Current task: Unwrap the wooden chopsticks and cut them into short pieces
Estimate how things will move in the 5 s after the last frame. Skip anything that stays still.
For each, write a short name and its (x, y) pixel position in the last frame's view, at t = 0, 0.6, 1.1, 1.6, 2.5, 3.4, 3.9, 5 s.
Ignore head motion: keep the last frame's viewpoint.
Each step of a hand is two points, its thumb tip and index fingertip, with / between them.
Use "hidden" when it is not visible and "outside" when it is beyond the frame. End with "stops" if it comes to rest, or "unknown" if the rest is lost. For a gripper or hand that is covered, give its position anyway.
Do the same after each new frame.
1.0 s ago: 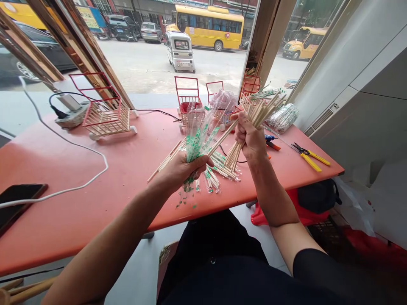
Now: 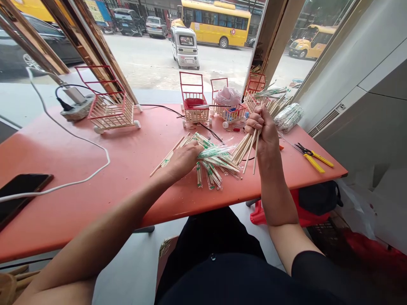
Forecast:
bunch of green-printed plastic wrappers: (210, 154) (177, 126) (173, 122) (153, 101) (192, 141) (189, 137) (210, 157) (165, 102)
thick bundle of bare chopsticks: (258, 129) (240, 139) (222, 151) (216, 151) (231, 138) (252, 133) (247, 132) (216, 151)
wrapped chopstick pair: hidden (197, 127) (189, 109) (184, 129) (209, 142) (254, 144) hidden hidden
left hand: (200, 158)/(200, 161) (199, 141)/(192, 140) (200, 121)/(185, 129) (182, 97)/(179, 109) (212, 151)/(208, 158) (200, 155)/(185, 160) (205, 164)/(200, 167) (190, 102)/(188, 109)
right hand: (256, 88)/(258, 113) (222, 110)/(219, 124) (193, 141)/(203, 152) (188, 150)/(201, 160) (209, 122)/(217, 134) (246, 96)/(252, 114) (243, 94)/(247, 115) (189, 150)/(201, 158)

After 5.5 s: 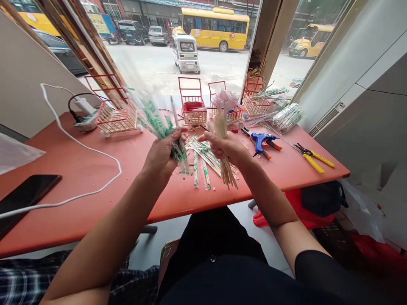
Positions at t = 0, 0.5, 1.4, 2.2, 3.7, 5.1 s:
bunch of green-printed plastic wrappers: (158, 123) (189, 143) (210, 140) (176, 111) (156, 103) (161, 158)
thick bundle of bare chopsticks: (224, 149) (229, 138) (246, 133) (222, 151) (218, 156) (267, 125)
wrapped chopstick pair: (177, 127) (206, 147) (244, 148) hidden hidden hidden
wrapped chopstick pair: hidden hidden hidden (191, 112) (182, 115) (243, 124)
left hand: (189, 125)/(186, 130) (214, 155)/(208, 163) (201, 150)/(199, 151) (201, 123)/(195, 128) (187, 104)/(187, 109) (187, 167)/(179, 174)
right hand: (195, 131)/(198, 142) (204, 119)/(219, 133) (240, 98)/(244, 113) (195, 136)/(203, 147) (191, 144)/(199, 155) (259, 91)/(252, 104)

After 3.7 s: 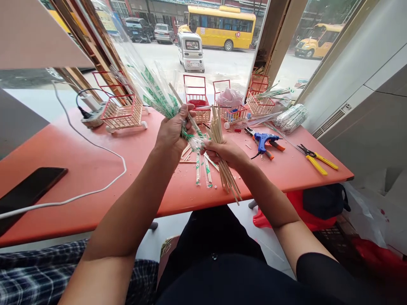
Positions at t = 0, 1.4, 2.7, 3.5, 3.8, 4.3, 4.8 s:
bunch of green-printed plastic wrappers: (162, 100) (165, 155) (210, 170) (206, 178) (173, 96) (157, 95) (170, 118)
thick bundle of bare chopsticks: (221, 154) (271, 126) (230, 131) (234, 133) (229, 131) (199, 140) (204, 136)
wrapped chopstick pair: (186, 113) (247, 123) hidden hidden hidden hidden hidden
wrapped chopstick pair: hidden hidden hidden hidden hidden (182, 116) (189, 133)
left hand: (191, 102)/(192, 107) (190, 164)/(182, 171) (194, 174)/(193, 180) (201, 170)/(195, 175) (194, 122)/(184, 116) (188, 101)/(181, 106) (197, 121)/(193, 127)
right hand: (194, 142)/(202, 153) (265, 91)/(257, 104) (226, 110)/(233, 132) (229, 110)/(232, 127) (220, 114)/(220, 123) (186, 145)/(195, 156) (191, 134)/(200, 144)

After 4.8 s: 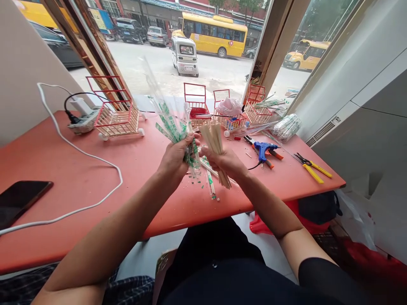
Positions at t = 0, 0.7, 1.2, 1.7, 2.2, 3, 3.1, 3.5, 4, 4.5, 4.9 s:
bunch of green-printed plastic wrappers: (174, 129) (198, 156) (221, 188) (219, 200) (234, 240) (218, 247) (220, 246) (207, 215) (205, 211) (153, 143) (158, 137)
thick bundle of bare chopsticks: (217, 154) (250, 143) (259, 141) (258, 145) (239, 141) (142, 172) (144, 172) (170, 162) stops
wrapped chopstick pair: (193, 144) (220, 151) (251, 151) (248, 153) hidden hidden hidden hidden hidden hidden hidden
left hand: (201, 132)/(196, 138) (220, 167)/(212, 174) (203, 183)/(204, 190) (209, 180)/(207, 189) (217, 212)/(218, 218) (197, 224)/(202, 232) (196, 222)/(202, 231) (192, 198)/(197, 204) (192, 195)/(199, 198) (175, 147)/(177, 151) (179, 131)/(173, 149)
right hand: (197, 148)/(204, 155) (230, 119)/(235, 137) (258, 114)/(258, 129) (255, 114)/(256, 130) (229, 107)/(238, 123) (164, 138)/(168, 136) (165, 138)/(168, 136) unknown

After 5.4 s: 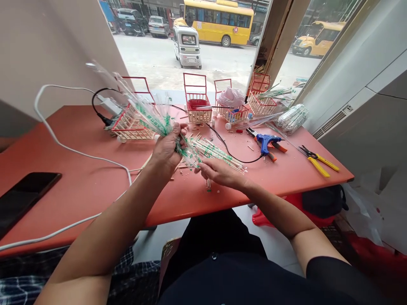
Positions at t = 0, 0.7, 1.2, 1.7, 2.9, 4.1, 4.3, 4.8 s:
bunch of green-printed plastic wrappers: (155, 119) (180, 136) (190, 146) (217, 191) (151, 96) (192, 141) (196, 142) (187, 142)
thin bunch of bare chopsticks: hidden (204, 134) (242, 122) (244, 140) (210, 150) (235, 146) (237, 145) (262, 132)
wrapped chopstick pair: (209, 182) (209, 182) (209, 182) hidden (186, 120) (211, 143) (213, 144) (272, 138)
left hand: (181, 119)/(185, 125) (204, 138)/(202, 146) (207, 159)/(203, 168) (204, 179)/(201, 183) (177, 105)/(174, 100) (222, 153)/(213, 155) (223, 157)/(212, 158) (208, 157)/(195, 163)
right hand: (198, 164)/(202, 173) (203, 120)/(208, 138) (257, 95)/(248, 103) (249, 100)/(249, 115) (195, 149)/(205, 159) (215, 120)/(226, 134) (213, 123)/(227, 137) (277, 90)/(274, 108)

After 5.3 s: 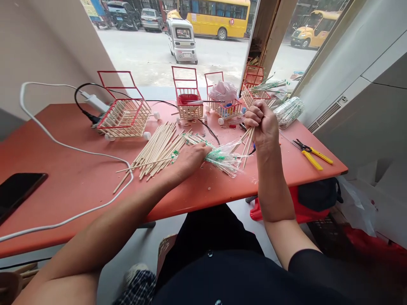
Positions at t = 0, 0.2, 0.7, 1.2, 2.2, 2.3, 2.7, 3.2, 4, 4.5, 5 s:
bunch of green-printed plastic wrappers: (220, 158) (220, 158) (220, 161) (214, 145) (172, 118) (159, 110) (142, 100) (148, 99) (184, 131) (181, 135) (195, 153)
thin bunch of bare chopsticks: (251, 133) (251, 135) (254, 135) (259, 130) (214, 143) (219, 139) (215, 140) (197, 138) (230, 131) (229, 134) (246, 123)
wrapped chopstick pair: hidden hidden hidden hidden hidden hidden (167, 108) (165, 89) (206, 129) (208, 130) (255, 136)
wrapped chopstick pair: hidden hidden hidden hidden (195, 167) (193, 156) (184, 169) stops
left hand: (202, 158)/(204, 163) (202, 158)/(204, 162) (199, 159)/(205, 162) (199, 142)/(202, 146) (197, 127)/(190, 128) (187, 119)/(180, 122) (177, 104)/(169, 109) (180, 99)/(177, 107) (207, 148)/(201, 152) (203, 153)/(200, 157) (195, 163)/(186, 166)
right hand: (251, 84)/(260, 107) (253, 85)/(262, 107) (261, 78)/(255, 97) (270, 81)/(258, 91) (202, 127)/(199, 124) (207, 119)/(206, 117) (181, 119)/(196, 134) (177, 134)/(186, 150) (211, 97)/(213, 112) (215, 93)/(208, 108) (250, 82)/(248, 104)

